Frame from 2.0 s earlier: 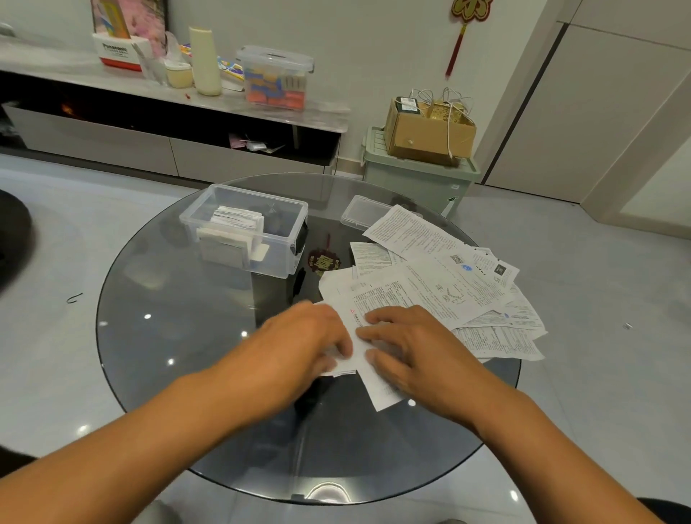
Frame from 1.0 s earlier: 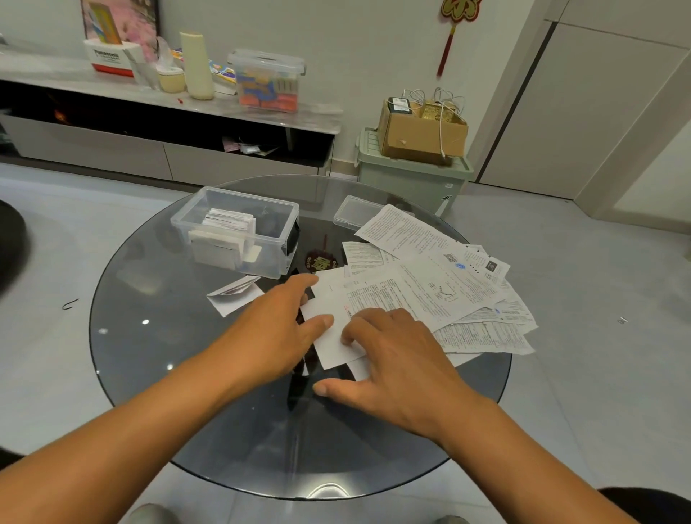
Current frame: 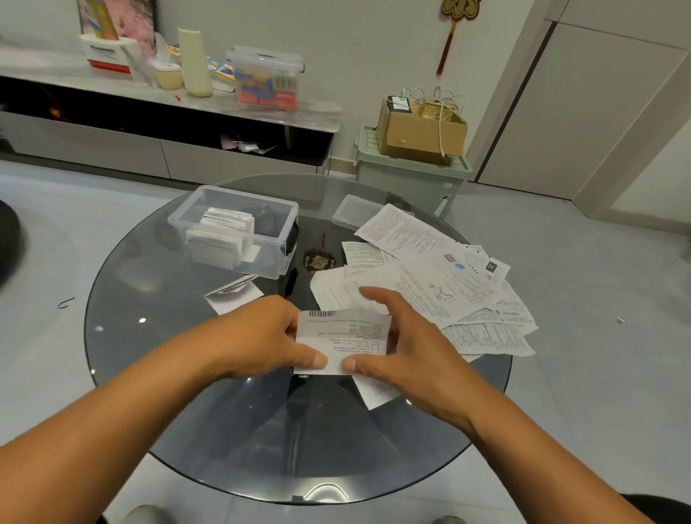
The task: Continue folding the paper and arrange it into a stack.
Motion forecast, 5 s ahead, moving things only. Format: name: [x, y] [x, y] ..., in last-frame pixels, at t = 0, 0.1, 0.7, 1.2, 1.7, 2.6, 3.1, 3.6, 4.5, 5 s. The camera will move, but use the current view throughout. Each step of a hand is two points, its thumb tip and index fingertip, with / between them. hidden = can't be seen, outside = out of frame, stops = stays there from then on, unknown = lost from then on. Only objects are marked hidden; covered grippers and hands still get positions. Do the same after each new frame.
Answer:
small leaflet with barcode and red mark: [341, 341] [343, 335] [344, 343] [323, 334] [328, 335] [316, 337] [329, 323] [271, 294] [252, 289] [240, 285]
printed leaflet with blue dot and heading: [437, 285] [437, 285] [437, 285] [437, 285] [437, 285] [437, 285] [437, 285] [437, 285] [437, 285] [422, 288]
left hand: [326, 358]/[324, 346] [332, 361]/[331, 334] [332, 363]/[328, 327] [334, 368]/[333, 297] [321, 356]/[331, 300] [321, 357]/[329, 294] [337, 324]/[338, 316] [266, 297]/[259, 291] [234, 306]/[283, 282] [339, 338]/[355, 300]
right hand: [341, 363]/[359, 289] [331, 370]/[365, 276] [371, 324]/[383, 290] [378, 302]/[381, 255] [323, 355]/[339, 284] [332, 344]/[320, 323] [327, 331]/[345, 331] [351, 327]/[368, 281] [374, 343]/[374, 286] [390, 328]/[380, 295]

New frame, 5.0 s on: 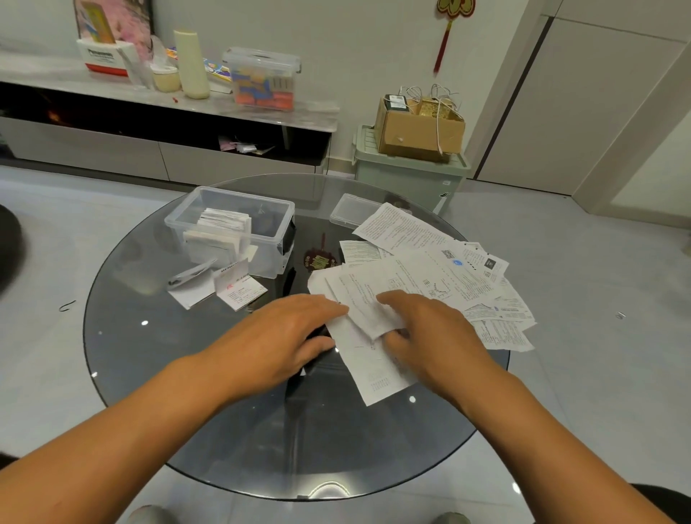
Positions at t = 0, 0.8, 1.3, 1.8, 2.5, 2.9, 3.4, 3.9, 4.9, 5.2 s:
printed leaflet with blue dot and heading: [416, 284] [346, 309] [357, 300] [351, 312] [323, 312] [338, 321] [333, 318] [330, 327] [335, 333] [350, 327]
left hand: [336, 336]/[352, 297] [310, 344]/[329, 320] [332, 341]/[331, 261] [340, 351]/[338, 307] [332, 361]/[338, 271] [328, 313]/[298, 338] [327, 341]/[336, 274] [335, 351]/[335, 315] [325, 338]/[336, 325] [311, 348]/[348, 335]
right hand: [387, 325]/[377, 292] [357, 367]/[339, 333] [363, 334]/[380, 288] [380, 306]/[402, 272] [353, 326]/[336, 317] [352, 340]/[356, 329] [331, 344]/[352, 287] [345, 335]/[343, 314] [328, 342]/[348, 320] [349, 329]/[352, 311]

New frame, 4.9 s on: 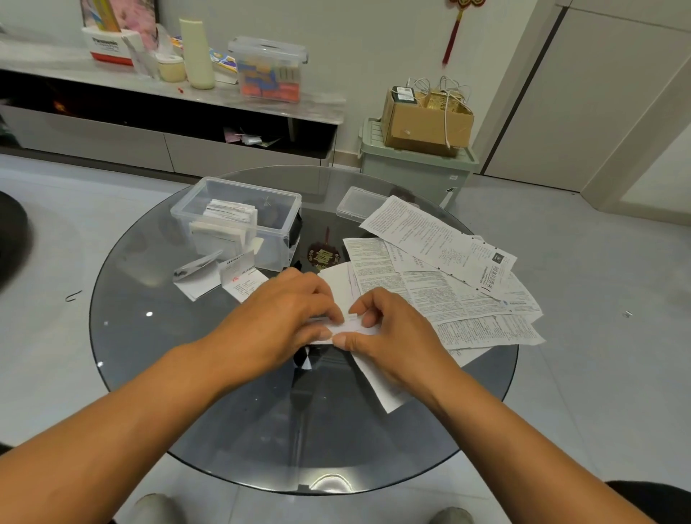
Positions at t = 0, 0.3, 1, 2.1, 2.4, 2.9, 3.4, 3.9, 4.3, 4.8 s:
printed leaflet with blue dot and heading: [343, 327] [359, 321] [265, 282] [250, 276] stops
long printed leaflet with black logo: [437, 243] [437, 243] [438, 242] [369, 270] [354, 295] [353, 299] [342, 310] [338, 310] [324, 320] [327, 342]
left hand: [331, 332]/[343, 319] [317, 342]/[354, 329] [209, 346]/[241, 335] [355, 335]/[369, 305] [327, 318]/[346, 314] [318, 326]/[337, 311] [325, 329]/[329, 268] [343, 361]/[340, 304] [342, 346]/[334, 264] [322, 381]/[335, 297]
right hand: [334, 336]/[355, 314] [356, 324]/[359, 306] [409, 277]/[413, 255] [367, 316]/[350, 318] [391, 384]/[364, 301] [383, 329]/[383, 316] [380, 310]/[402, 266] [367, 294]/[372, 256] [349, 335]/[331, 330] [341, 340]/[342, 295]

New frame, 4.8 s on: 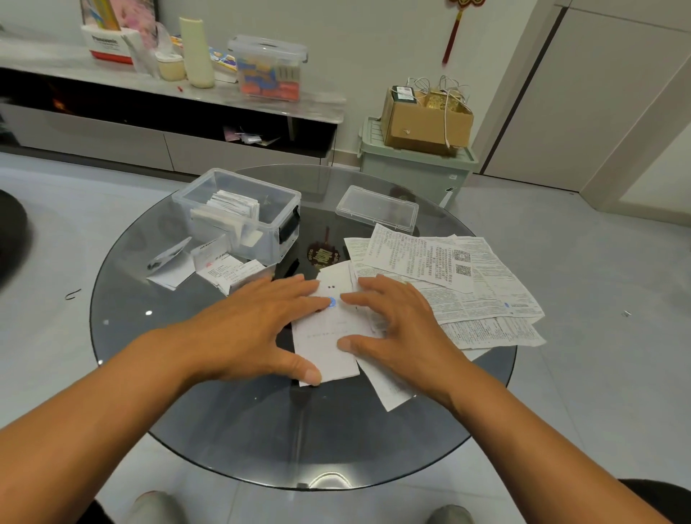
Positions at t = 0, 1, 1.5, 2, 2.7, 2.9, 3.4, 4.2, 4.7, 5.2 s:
long printed leaflet with black logo: [326, 339] [324, 319] [327, 316] [331, 322] [301, 298] [287, 282] [273, 277] [262, 278] stops
leaflet with two QR codes: [421, 258] [421, 258] [421, 258] [421, 258] [422, 252] [417, 253] [389, 259] [364, 324] [371, 303] [361, 303]
left hand: [322, 378]/[335, 295] [325, 352]/[326, 326] [330, 318]/[304, 322] [320, 338]/[342, 302] [312, 319]/[310, 296] [287, 301]/[293, 301] [290, 302]/[269, 291] [346, 395]/[360, 316] [348, 324]/[342, 280] [342, 325]/[347, 281]
right hand: [340, 337]/[341, 293] [331, 330]/[361, 347] [324, 312]/[353, 340] [349, 332]/[351, 301] [388, 279]/[388, 263] [381, 276]/[413, 242] [396, 274]/[382, 282] [367, 358]/[360, 335] [362, 328]/[389, 291] [393, 279]/[380, 316]

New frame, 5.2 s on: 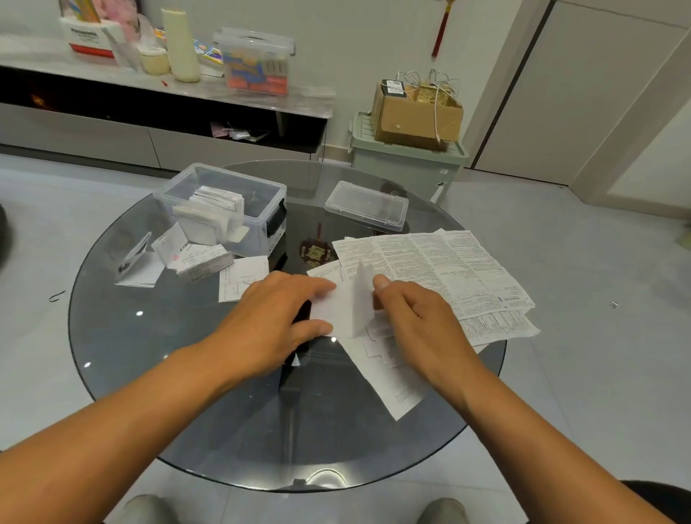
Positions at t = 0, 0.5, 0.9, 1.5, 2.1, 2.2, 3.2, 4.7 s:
small leaflet with barcode and red mark: [180, 250] [180, 250] [180, 250] [180, 250] [180, 250] [180, 250] [180, 250] [198, 255]
long printed leaflet with black logo: [244, 278] [244, 278] [244, 278] [244, 278] [244, 274] [243, 276] [259, 286] [273, 304]
leaflet with two QR codes: [345, 303] [337, 307] [342, 319] [337, 314] [331, 305] [328, 304] [312, 309] [281, 310]
left hand: [331, 323]/[336, 279] [331, 324]/[331, 313] [338, 300]/[325, 317] [328, 319]/[337, 290] [261, 331]/[261, 277] [258, 335]/[260, 279] [274, 307]/[268, 283] [202, 271]/[193, 244]
right hand: [382, 276]/[370, 314] [353, 325]/[334, 307] [344, 317]/[363, 337] [346, 308]/[362, 298] [335, 306]/[337, 309] [332, 306]/[335, 312] [320, 309]/[309, 304] [292, 307]/[299, 311]

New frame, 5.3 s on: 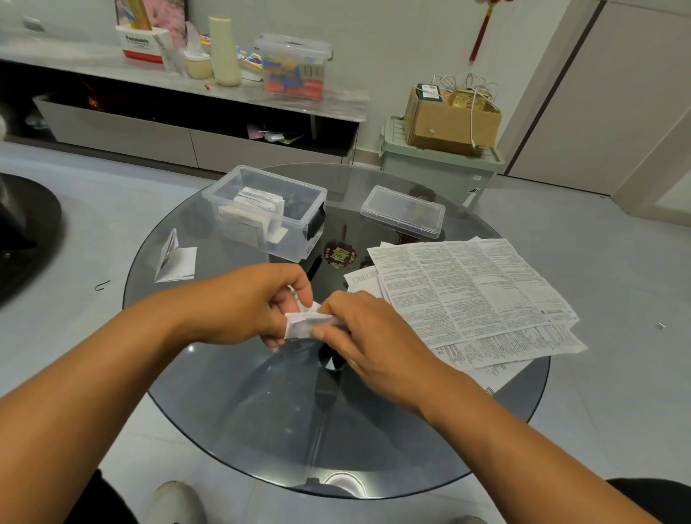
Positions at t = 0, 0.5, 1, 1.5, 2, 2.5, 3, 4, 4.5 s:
small leaflet with barcode and red mark: [296, 300] [297, 290] [303, 276] [310, 291] [316, 288] [323, 307] [319, 303] [334, 302] [322, 302]
printed leaflet with blue dot and heading: [304, 323] [311, 318] [319, 303] [312, 317] [329, 312] [325, 311] [320, 306] [334, 305] [322, 305]
long printed leaflet with black logo: [311, 325] [314, 324] [323, 310] [315, 324] [332, 320] [326, 314] [321, 309] [334, 308] [323, 307]
leaflet with two QR codes: [313, 330] [317, 330] [315, 322] [313, 338] [336, 327] [328, 319] [323, 313] [333, 312] [322, 311]
left hand: [282, 330]/[307, 307] [300, 296]/[281, 292] [285, 277]/[285, 271] [305, 296]/[317, 286] [302, 292]/[306, 306] [338, 337]/[333, 325] [339, 336]/[340, 292] [343, 323]/[338, 292] [145, 216]/[149, 233]
right hand: [313, 327]/[328, 329] [320, 325]/[319, 312] [325, 320]/[328, 308] [315, 332]/[330, 322] [330, 324]/[344, 318] [321, 330]/[334, 305] [343, 314]/[341, 313] [345, 302]/[338, 297] [336, 305]/[335, 309]

